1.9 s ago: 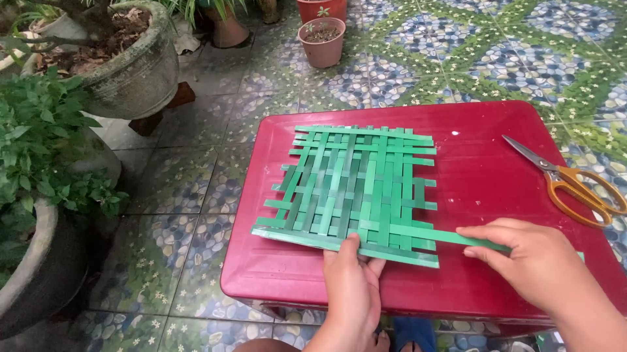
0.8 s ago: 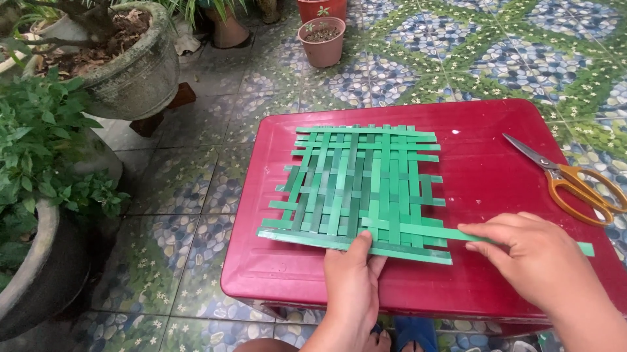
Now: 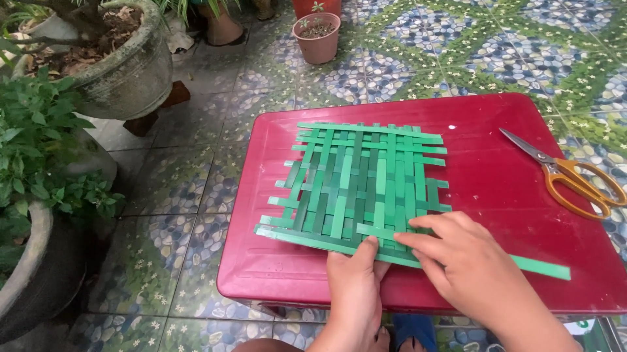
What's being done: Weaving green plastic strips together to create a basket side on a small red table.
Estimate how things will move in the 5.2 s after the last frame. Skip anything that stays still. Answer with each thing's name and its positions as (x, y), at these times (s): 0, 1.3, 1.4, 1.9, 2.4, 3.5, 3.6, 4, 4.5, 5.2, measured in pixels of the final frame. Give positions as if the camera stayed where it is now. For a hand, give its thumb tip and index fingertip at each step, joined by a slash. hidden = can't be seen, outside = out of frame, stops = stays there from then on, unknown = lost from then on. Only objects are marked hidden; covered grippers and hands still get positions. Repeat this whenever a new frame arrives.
light green plastic strip: (460, 250) (439, 248) (437, 246) (430, 243) (431, 245) (426, 243) (423, 243) (420, 242) (420, 243) (417, 238)
left hand: (373, 235)/(372, 221) (352, 222)/(350, 219) (349, 221)/(349, 213) (314, 216)/(331, 203) (322, 213)/(329, 207) (326, 214)/(313, 201) (320, 212)/(313, 203) (324, 213)/(319, 203) (318, 213)/(317, 203) (304, 212)/(319, 204)
right hand: (419, 253)/(398, 238) (470, 267)/(443, 237) (462, 268)/(441, 238) (441, 259)/(439, 232) (439, 263)/(439, 245) (454, 266)/(464, 257) (445, 265)/(456, 255) (447, 261)/(453, 249) (456, 265)/(455, 253) (456, 262)/(459, 243)

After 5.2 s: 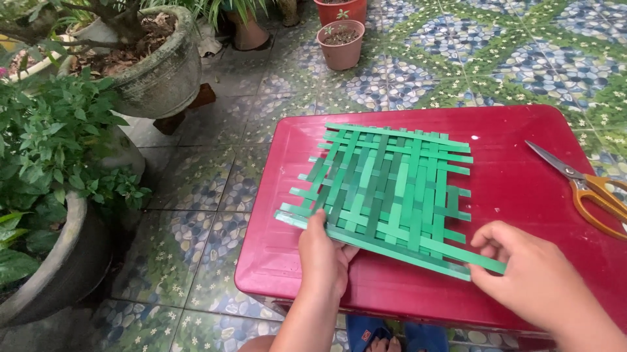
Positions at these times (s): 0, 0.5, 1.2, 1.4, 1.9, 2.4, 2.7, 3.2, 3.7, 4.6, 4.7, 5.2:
light green plastic strip: (433, 245) (441, 237) (435, 235) (434, 234) (430, 232) (429, 234) (429, 233) (427, 235) stops
left hand: (321, 213)/(337, 206) (328, 209)/(335, 206) (330, 211)/(334, 207) (329, 211)/(334, 207) (330, 216)/(335, 210) (331, 215)/(336, 210) (331, 214)/(336, 210) (332, 217)/(338, 211) (331, 217)/(340, 212) (331, 217)/(338, 210) (332, 217)/(339, 211) (335, 213)/(342, 208)
right hand: (473, 272)/(477, 253) (493, 260)/(497, 262) (487, 257)/(483, 252) (488, 255)/(481, 248) (486, 251)/(476, 242) (485, 253)/(485, 241) (484, 252)/(484, 241) (483, 252)/(481, 243) (486, 253)/(484, 238) (483, 260)/(479, 240) (484, 259)/(478, 241) (488, 260)/(489, 228)

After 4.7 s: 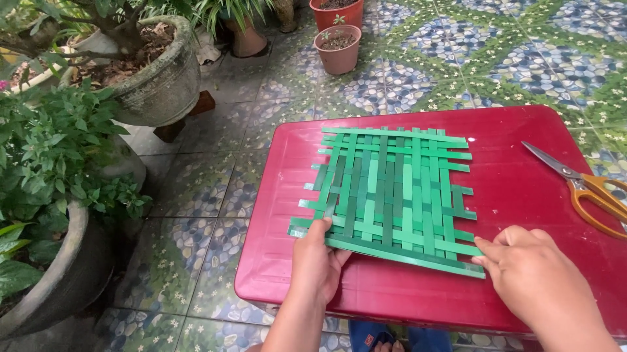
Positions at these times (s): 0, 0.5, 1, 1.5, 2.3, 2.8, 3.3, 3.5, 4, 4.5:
light green plastic strip: (424, 241) (423, 239) (418, 236) (411, 236) (397, 234) (395, 236) (392, 240) (390, 242) (389, 242) (385, 241)
left hand: (330, 221)/(337, 216) (333, 218)/(340, 213) (323, 212)/(328, 219) (324, 218)/(335, 214) (355, 223)/(346, 208) (354, 224)/(343, 204) (362, 233)/(350, 208) (358, 241)/(350, 222) (359, 244)/(350, 228) (359, 243)/(348, 215)
right hand: (484, 261)/(478, 242) (488, 262)/(488, 230) (490, 260)/(484, 237) (480, 259)/(477, 239) (459, 262)/(456, 245) (455, 266)/(455, 251) (452, 271)/(451, 259) (450, 274)/(452, 266) (449, 272)/(449, 264) (444, 273)/(444, 263)

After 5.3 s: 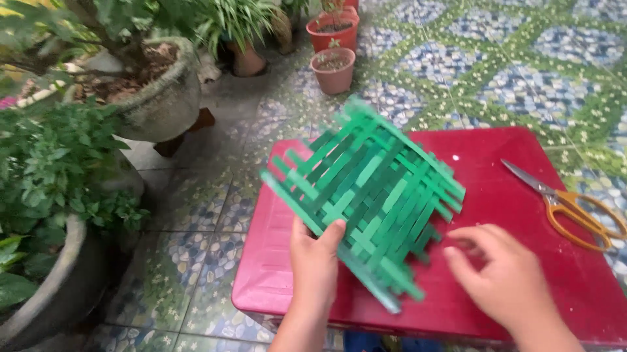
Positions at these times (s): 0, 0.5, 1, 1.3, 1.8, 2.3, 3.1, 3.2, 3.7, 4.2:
woven green plastic panel: (364, 196) (442, 201) (421, 199) (422, 201) (421, 201) (416, 201) (429, 209) (431, 209) (436, 211) (419, 203)
light green plastic strip: (351, 231) (347, 218) (332, 211) (335, 213) (335, 211) (331, 209) (346, 240) (348, 241) (352, 242) (337, 211)
left hand: (342, 221)/(324, 199) (343, 213)/(337, 190) (325, 214)/(321, 188) (327, 216)/(323, 189) (339, 220)/(329, 193) (331, 213)/(300, 175) (418, 152)/(414, 165) (424, 153)/(427, 162) (455, 151)/(442, 155) (298, 205)/(289, 174)
right hand: (452, 254)/(449, 239) (518, 212)/(524, 182) (516, 213)/(520, 184) (513, 212)/(518, 184) (513, 216)/(519, 185) (513, 213)/(513, 179) (516, 218)/(507, 196) (520, 218)/(511, 190) (525, 220)/(518, 191) (525, 220)/(514, 190)

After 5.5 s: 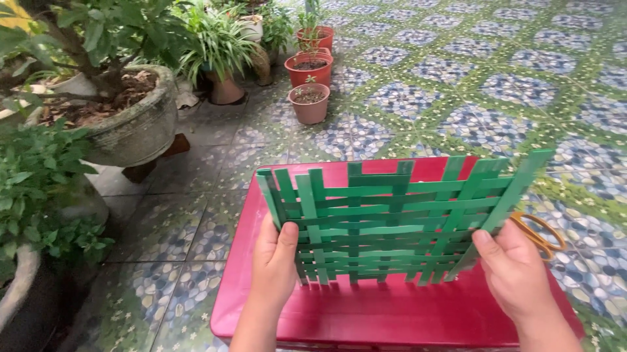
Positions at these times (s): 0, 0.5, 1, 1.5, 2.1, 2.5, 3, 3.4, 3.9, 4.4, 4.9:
woven green plastic panel: (388, 223) (386, 226) (396, 227) stops
left hand: (291, 225)/(298, 204) (284, 222)/(294, 202) (281, 220)/(293, 202) (304, 231)/(304, 210) (310, 256)/(309, 219) (306, 251)/(309, 212) (306, 253)/(309, 213) (304, 254)/(311, 219) (296, 244)/(296, 210) (286, 170)/(286, 182) (287, 166)/(288, 180)
right hand: (480, 233)/(467, 208) (483, 231)/(473, 207) (486, 233)/(480, 210) (487, 233)/(478, 208) (483, 230)/(475, 206) (484, 232)/(477, 207) (485, 233)/(477, 208) (485, 232)/(479, 208) (485, 233)/(478, 212) (482, 231)/(476, 210) (482, 231)/(473, 207)

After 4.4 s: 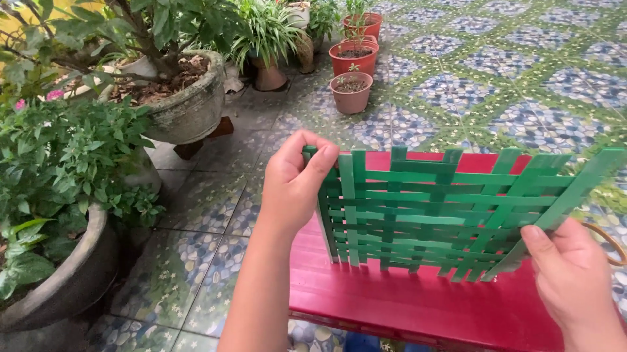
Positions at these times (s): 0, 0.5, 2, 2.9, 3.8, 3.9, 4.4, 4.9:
left hand: (333, 147)/(331, 161) (334, 144)/(333, 159) (341, 231)/(347, 207) (355, 225)/(340, 187) (358, 230)/(344, 194) (357, 241)/(343, 199) (355, 244)/(351, 221) (358, 263)/(354, 235)

